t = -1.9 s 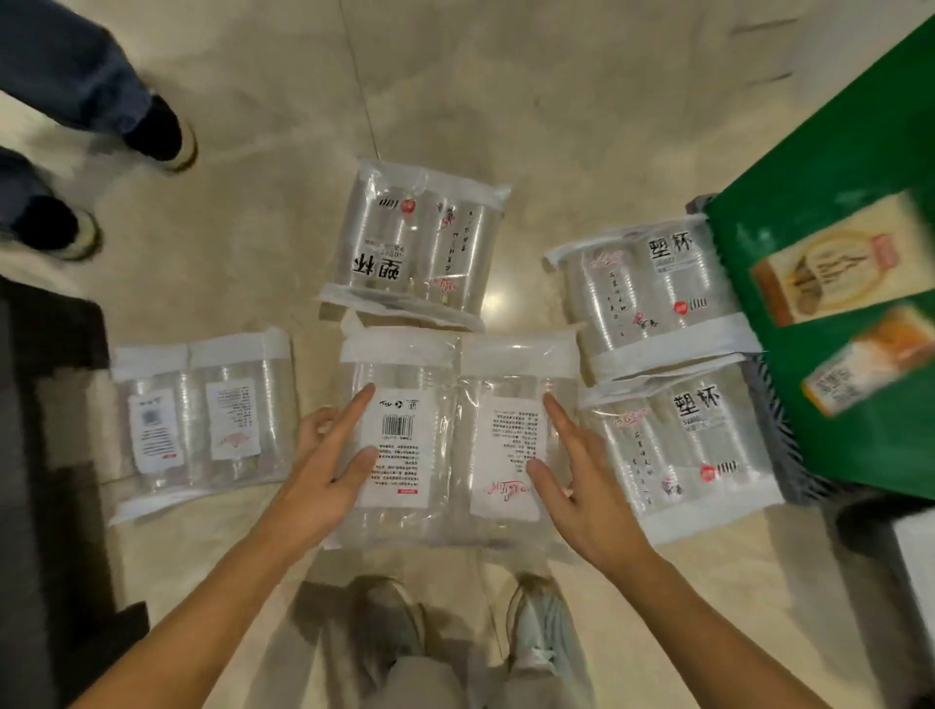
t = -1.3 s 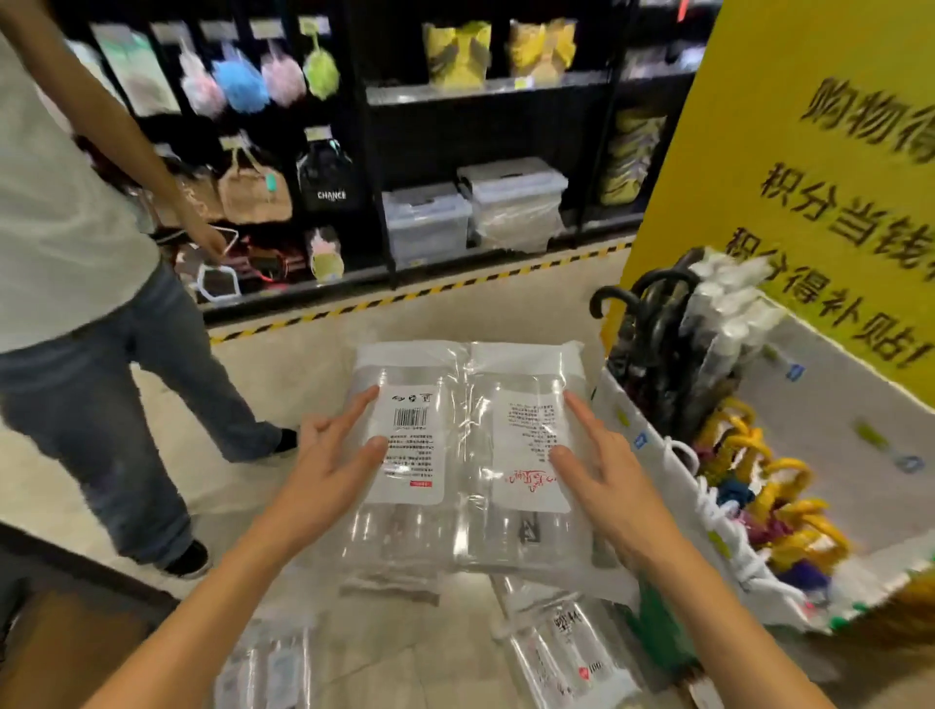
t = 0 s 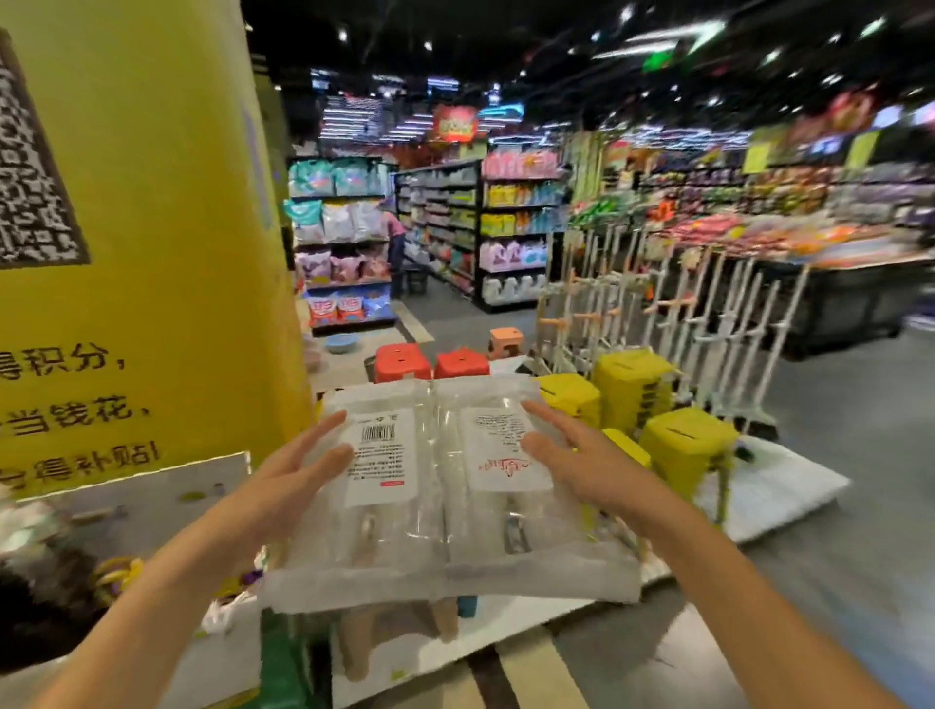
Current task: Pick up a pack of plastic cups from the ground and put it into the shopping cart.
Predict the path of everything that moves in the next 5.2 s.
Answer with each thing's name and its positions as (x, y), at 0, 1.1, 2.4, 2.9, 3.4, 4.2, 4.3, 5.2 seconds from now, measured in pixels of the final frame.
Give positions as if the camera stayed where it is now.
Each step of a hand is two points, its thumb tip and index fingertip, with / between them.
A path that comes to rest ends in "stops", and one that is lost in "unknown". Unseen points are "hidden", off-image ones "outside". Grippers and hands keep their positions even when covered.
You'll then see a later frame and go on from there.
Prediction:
clear pack of plastic cups: (441, 490) outside outside outside outside hidden hidden hidden
left hand: (357, 436)/(353, 399) outside outside outside outside outside outside (567, 513)/(527, 490)
right hand: (521, 433)/(517, 399) outside outside outside outside outside outside (593, 440)/(555, 422)

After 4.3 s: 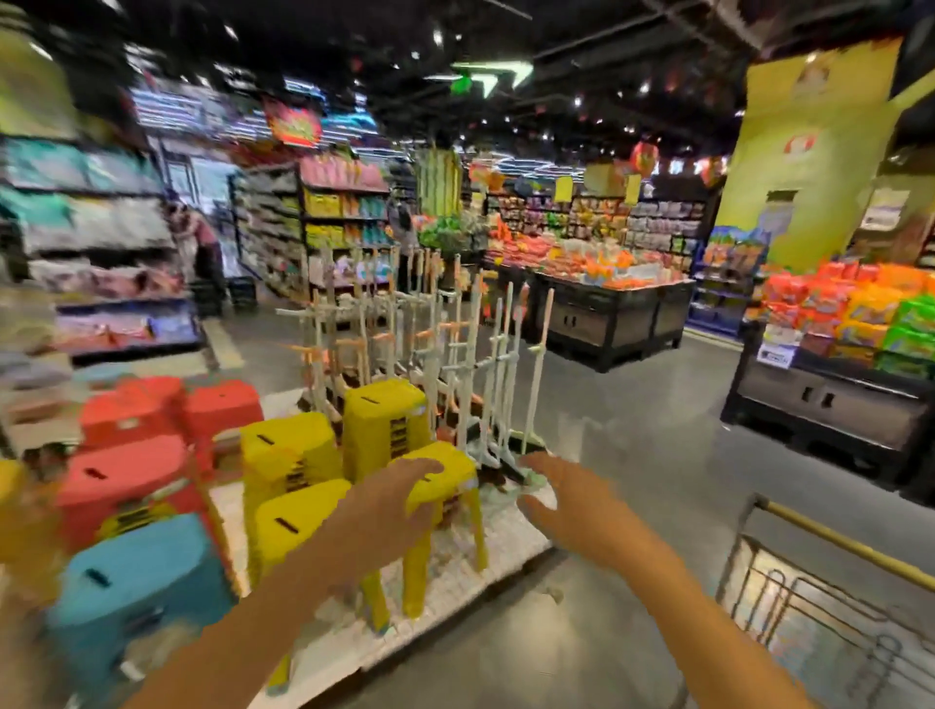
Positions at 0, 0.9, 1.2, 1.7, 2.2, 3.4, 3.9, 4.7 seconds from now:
left hand: (427, 499)/(437, 460) outside unknown
right hand: (517, 493)/(514, 451) outside unknown

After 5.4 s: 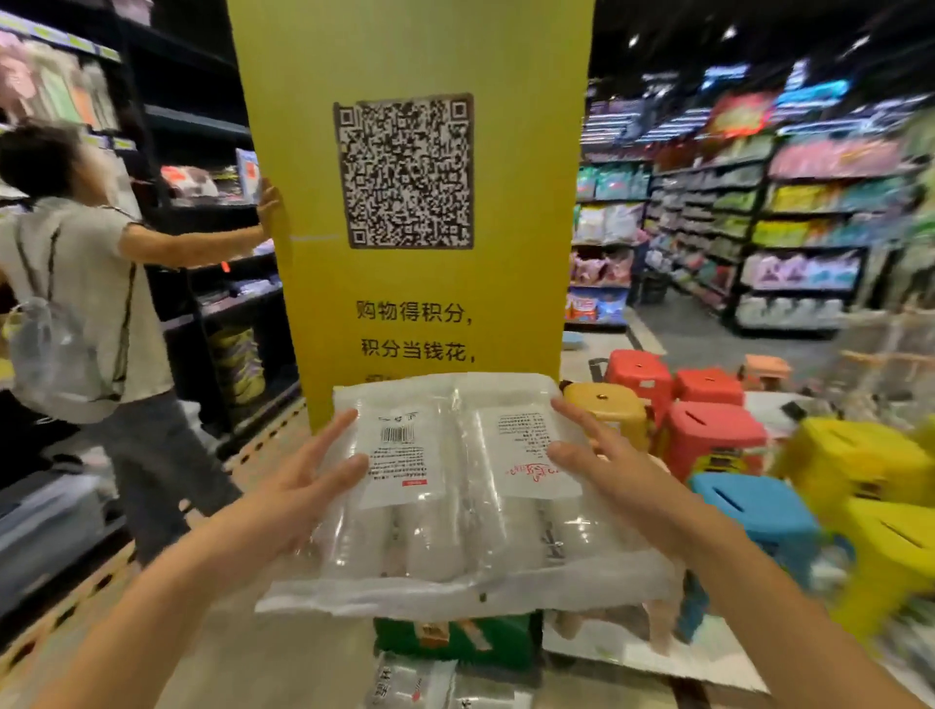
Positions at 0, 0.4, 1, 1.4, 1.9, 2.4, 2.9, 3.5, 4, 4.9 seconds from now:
clear pack of plastic cups: (460, 490) outside outside outside hidden hidden hidden hidden hidden hidden
left hand: (365, 450)/(356, 396) (933, 501)/(901, 441) outside outside unknown
right hand: (548, 442)/(547, 398) outside outside unknown

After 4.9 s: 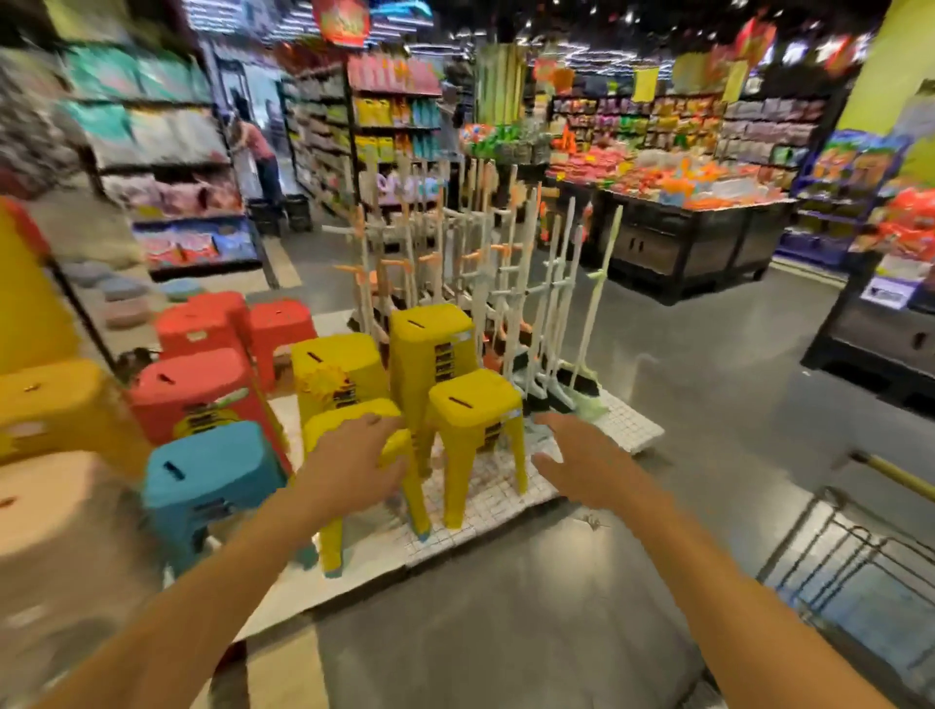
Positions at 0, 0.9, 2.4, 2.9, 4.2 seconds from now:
right hand: (528, 454)/(528, 420) outside outside outside unknown

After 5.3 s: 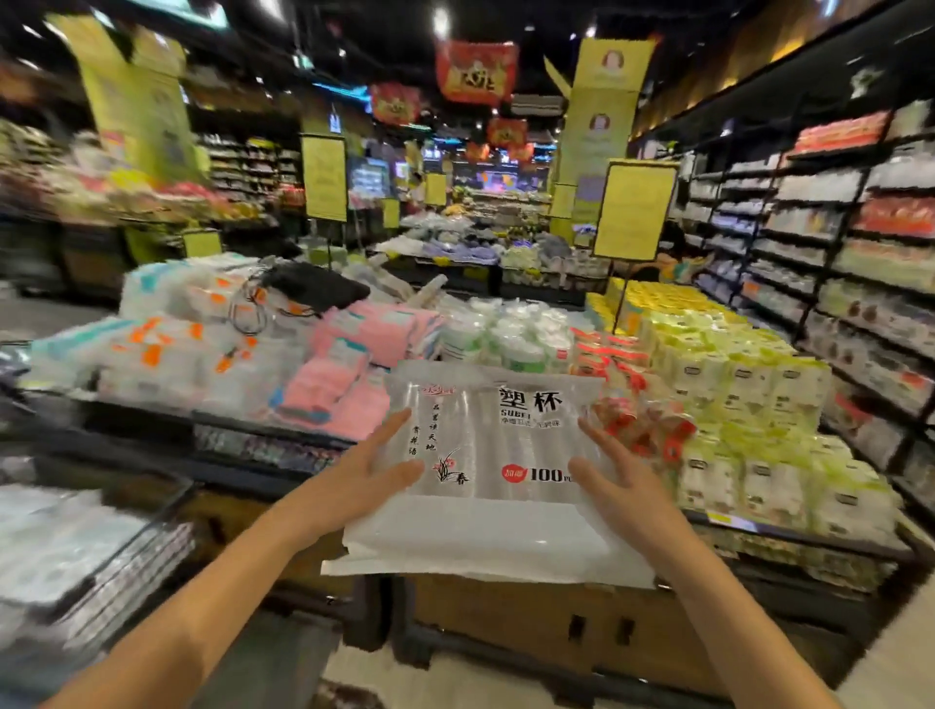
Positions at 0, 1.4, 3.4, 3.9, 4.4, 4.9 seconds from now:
clear pack of plastic cups: (494, 471) (42, 413) (10, 471) (10, 471) hidden hidden
left hand: (435, 461)/(424, 406) outside outside (53, 295)/(55, 287) (264, 310)/(277, 302) (528, 424)/(548, 425)
right hand: (578, 459)/(583, 416) (94, 369)/(82, 353) (48, 367)/(45, 369) (100, 296)/(108, 290) (296, 323)/(311, 314) (598, 469)/(621, 462)

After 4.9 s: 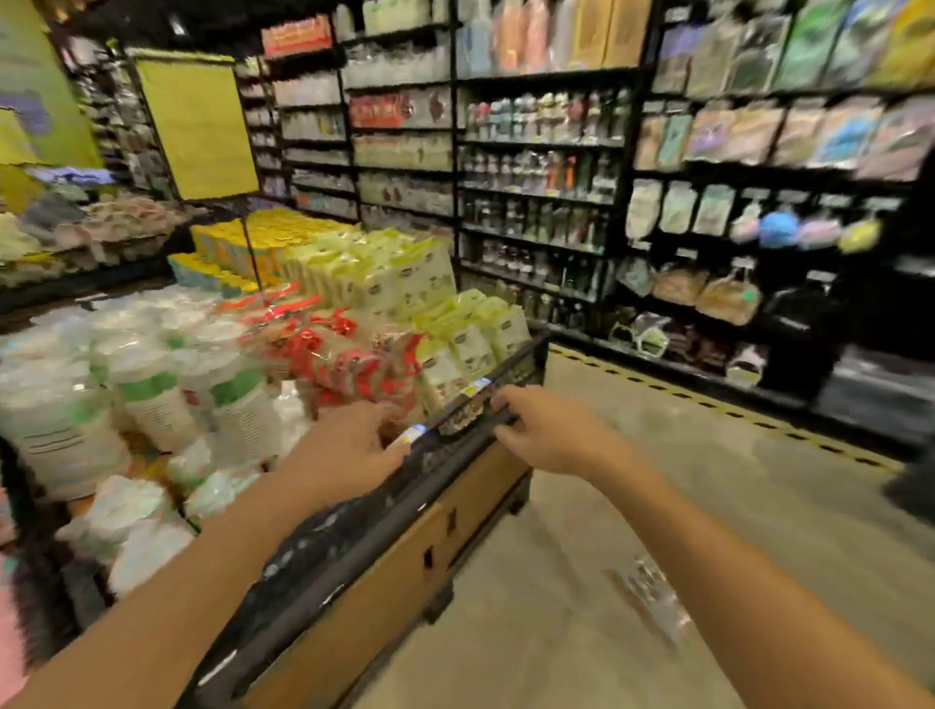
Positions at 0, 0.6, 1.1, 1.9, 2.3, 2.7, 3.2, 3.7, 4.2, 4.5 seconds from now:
clear pack of plastic cups: (653, 599) (653, 599) (653, 599) (653, 599) (653, 599) (668, 595) (781, 503) outside outside outside
left hand: (422, 441)/(405, 423) (580, 391)/(584, 375) (665, 386)/(672, 378) (705, 452)/(714, 447) (664, 539)/(675, 526) (657, 567)/(663, 552) (753, 469)/(765, 450) (923, 331)/outside outside outside
right hand: (498, 424)/(495, 401) (660, 413)/(667, 399) (733, 418)/(744, 411) (761, 502)/(774, 503) (703, 589)/(718, 585) (692, 608)/(712, 603) (812, 514)/(842, 506) outside outside outside

